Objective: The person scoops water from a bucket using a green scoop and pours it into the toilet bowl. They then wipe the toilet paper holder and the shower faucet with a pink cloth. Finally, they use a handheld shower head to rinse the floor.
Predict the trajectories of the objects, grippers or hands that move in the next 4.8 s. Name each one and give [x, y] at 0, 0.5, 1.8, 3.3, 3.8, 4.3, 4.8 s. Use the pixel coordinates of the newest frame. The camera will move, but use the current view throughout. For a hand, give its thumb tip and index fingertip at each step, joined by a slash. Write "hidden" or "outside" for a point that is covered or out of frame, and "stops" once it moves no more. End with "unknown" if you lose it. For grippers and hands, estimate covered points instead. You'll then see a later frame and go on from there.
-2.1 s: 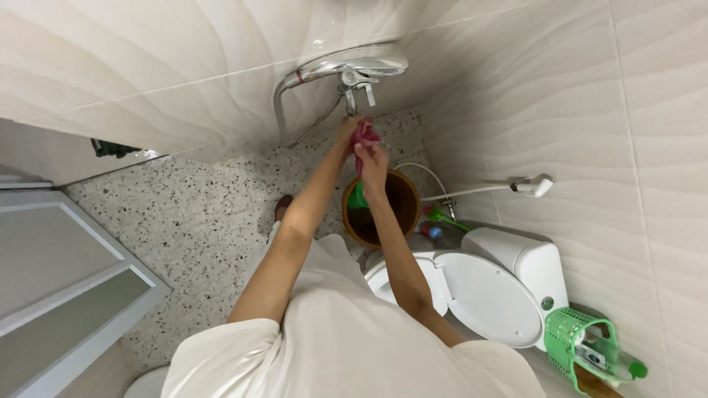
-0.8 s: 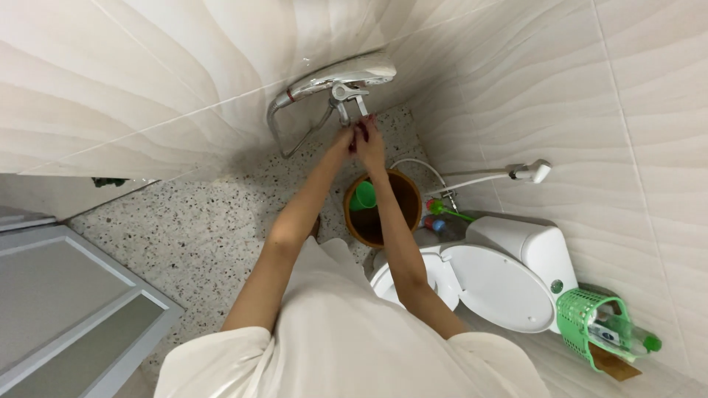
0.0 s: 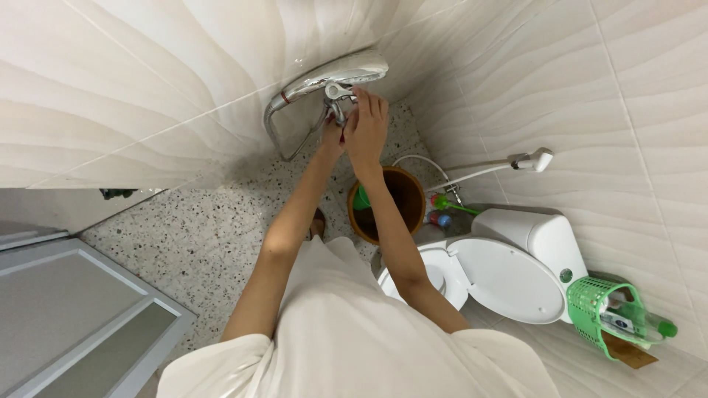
pink checked cloth: [343, 135] [348, 136] [324, 151] [223, 208] [179, 301] [145, 382] outside
white framed door: [83, 321] [83, 321] [83, 321] [83, 321] [83, 321] [42, 381] [57, 347]
left hand: [347, 111]/[349, 115] [347, 119]/[349, 125] [315, 136]/[325, 150] [201, 202]/[207, 201] outside outside outside
right hand: [357, 111]/[356, 90] [363, 131]/[364, 113] [336, 133]/[336, 136] [222, 194]/[214, 191] [171, 298]/[159, 282] [129, 383]/[116, 371] outside

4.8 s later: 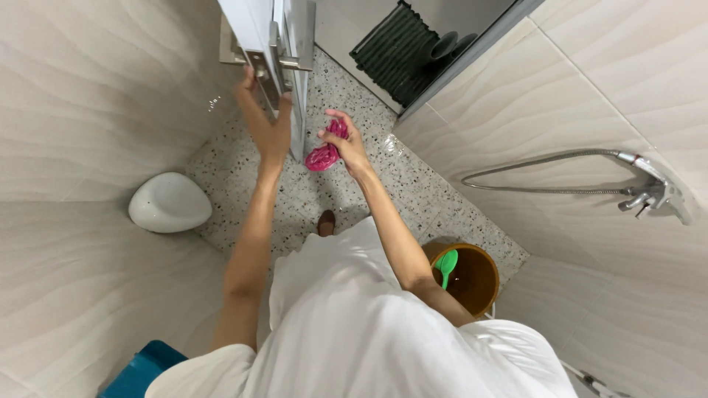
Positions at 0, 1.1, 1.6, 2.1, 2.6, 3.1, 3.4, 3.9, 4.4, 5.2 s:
pink checked cloth: [326, 148] [427, 108] [454, 138] [454, 173] [456, 220] [470, 234] [479, 243] [494, 257] [451, 317] [329, 392]
white framed door: [282, 61] [420, 12] outside [419, 41] stops
left hand: [286, 94]/[251, 70] [479, 32]/outside [501, 25]/outside [467, 161]/[461, 163] [485, 218]/[481, 215] [530, 241]/[514, 241] [530, 241]/[514, 241] [519, 263]/[526, 263] [481, 319]/[489, 332] outside
right hand: [322, 133]/[327, 110] [436, 87]/[456, 73] [474, 120]/[488, 116] [484, 156]/[490, 154] [489, 227]/[485, 222] [532, 250]/[511, 247] [538, 250]/[519, 246] [510, 274]/[526, 270] [444, 298]/[454, 332] outside

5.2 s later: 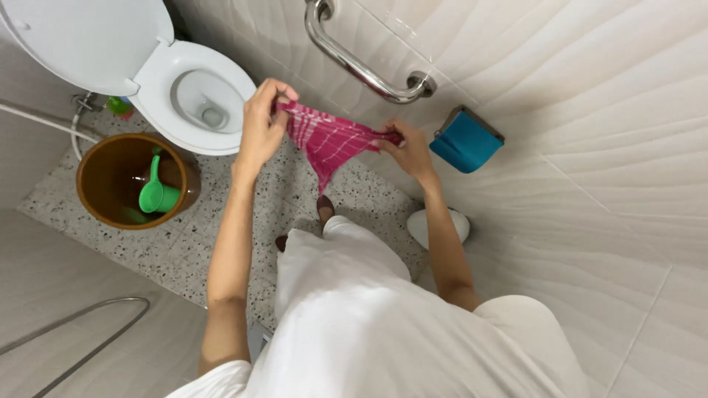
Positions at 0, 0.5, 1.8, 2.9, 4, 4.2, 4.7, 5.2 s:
pink checked cloth: [332, 139] [366, 48] [350, 92] [361, 79] [361, 79] hidden hidden hidden
green plastic scoop: [157, 195] [157, 195] [157, 195] [157, 195] [157, 195] [157, 195] [159, 194] [194, 191]
right hand: [374, 141]/[383, 132] [420, 48]/[424, 46] [375, 80]/[382, 63] [315, 194]/[300, 179] [165, 191]/[157, 184] [152, 181]/[145, 176] [157, 173]/[151, 172] [194, 169]/[194, 166]

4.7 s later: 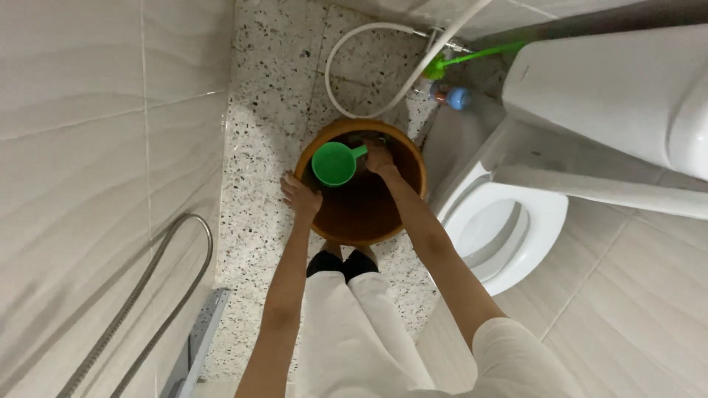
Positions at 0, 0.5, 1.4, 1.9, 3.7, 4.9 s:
green plastic scoop: [335, 164] [345, 167] [352, 152] [364, 154] [546, 242] [433, 294]
left hand: [320, 191]/[287, 170] [328, 197]/[300, 171] [328, 189]/[301, 163] [310, 192]/[295, 175] unknown
right hand: [363, 156]/[359, 142] [373, 161]/[375, 154] [335, 159]/[338, 168] [369, 193]/[373, 186] [502, 257]/[503, 256] [451, 378]/[472, 352]

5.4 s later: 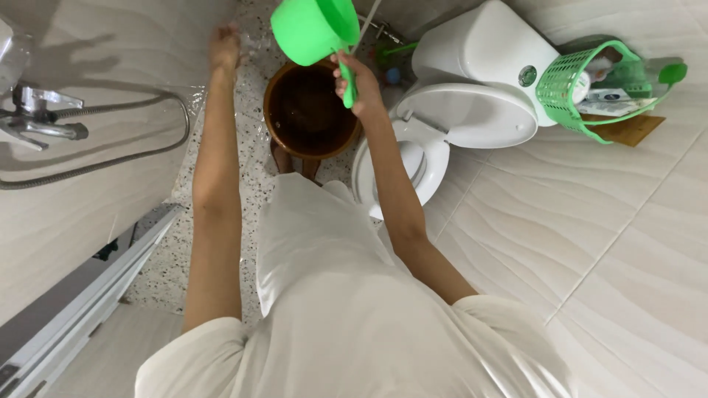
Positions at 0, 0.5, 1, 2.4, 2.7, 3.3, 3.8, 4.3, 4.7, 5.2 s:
green plastic scoop: [315, 30] [393, 38] [366, 37] [308, 97] [322, 101] [299, 102] [330, 87] [393, 80] [422, 179] [487, 219]
left hand: [234, 31]/[236, 27] [247, 61]/[246, 57] [246, 79]/[245, 76] [256, 131]/[256, 129] [259, 125]/[260, 124] [265, 133]/[265, 131] [280, 112]/[277, 111] [307, 107]/[309, 104] [320, 122]/[322, 119] [339, 121]/[340, 117]
right hand: [344, 50]/[333, 56] [391, 67]/[389, 72] [391, 65]/[375, 66] [308, 120]/[313, 114] [321, 129]/[322, 127] [310, 130]/[308, 126] [352, 124]/[341, 118] [399, 130]/[390, 120] [413, 207]/[413, 199] [461, 202]/[469, 206]

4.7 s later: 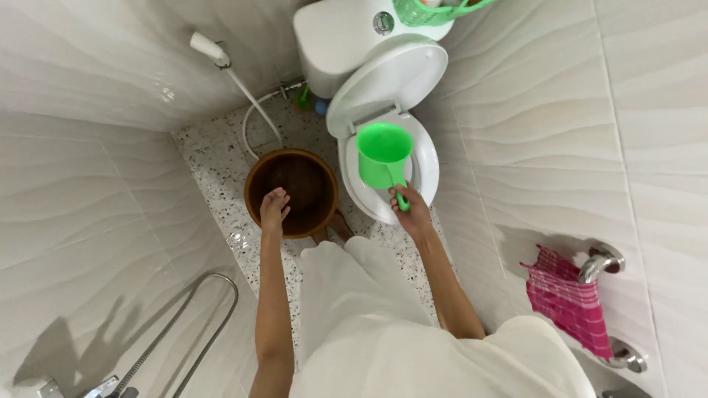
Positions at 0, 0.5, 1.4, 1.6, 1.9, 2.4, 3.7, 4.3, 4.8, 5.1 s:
green plastic scoop: [384, 156] [482, 123] [477, 193] [469, 199] [471, 247] [481, 239] [313, 177] [277, 195] [252, 221] [252, 259]
left hand: [280, 192]/[280, 188] [285, 181]/[284, 177] [295, 183]/[295, 179] [299, 185]/[300, 181] [310, 188]/[311, 186] [302, 201]/[302, 197] [274, 236]/[276, 235] [285, 249]/[282, 247] [258, 231]/[261, 230] [262, 246]/[270, 246]
right hand: [399, 184]/[395, 176] [445, 133]/[458, 128] [444, 193]/[457, 189] [457, 214]/[463, 211] [446, 250]/[455, 248] [431, 270]/[451, 259] [315, 199]/[316, 195] [301, 198]/[301, 195] [300, 242]/[288, 233] [302, 269]/[293, 259]

